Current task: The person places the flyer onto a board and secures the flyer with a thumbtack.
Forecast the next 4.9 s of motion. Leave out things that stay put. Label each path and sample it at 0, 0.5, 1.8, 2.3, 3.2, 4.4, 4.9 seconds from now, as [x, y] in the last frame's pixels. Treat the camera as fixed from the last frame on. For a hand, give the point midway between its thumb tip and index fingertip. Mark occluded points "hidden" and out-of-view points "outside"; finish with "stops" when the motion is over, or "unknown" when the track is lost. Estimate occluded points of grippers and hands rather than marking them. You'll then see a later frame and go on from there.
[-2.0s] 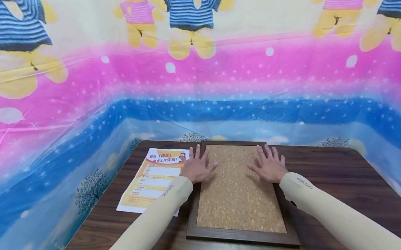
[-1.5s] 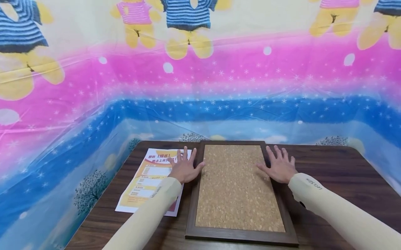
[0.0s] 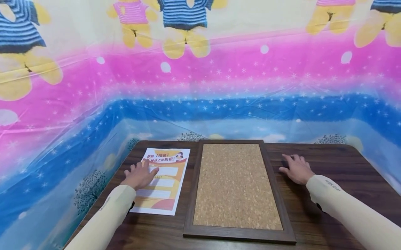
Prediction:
orange and white printed flyer: [157, 179] [157, 179] [157, 179] [156, 180] [155, 179] [153, 168] [156, 162]
small thumbtack: hidden hidden [287, 171] [287, 171] [287, 172] [288, 165] [285, 161]
left hand: [152, 162] [138, 170] [134, 179] [135, 180] [136, 182] [125, 166] [125, 161]
right hand: [273, 160] [276, 166] [280, 169] [280, 170] [281, 170] [281, 163] [280, 160]

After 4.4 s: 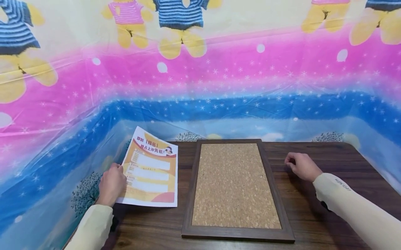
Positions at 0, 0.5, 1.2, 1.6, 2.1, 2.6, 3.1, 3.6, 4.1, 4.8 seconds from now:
orange and white printed flyer: [150, 169] [154, 163] [181, 165] [196, 170] [204, 174] [214, 176] [226, 177] [230, 177] stops
small thumbtack: [286, 164] [283, 160] [283, 157] [285, 157] [286, 157] [283, 155] [273, 151] [263, 148] [248, 143] [235, 144]
left hand: [122, 167] [122, 163] [148, 160] [164, 162] [173, 165] [183, 168] [196, 174] [202, 177] [203, 177] [201, 181]
right hand: [279, 162] [278, 159] [277, 156] [278, 157] [280, 157] [278, 154] [268, 151] [256, 148] [242, 144] [229, 144]

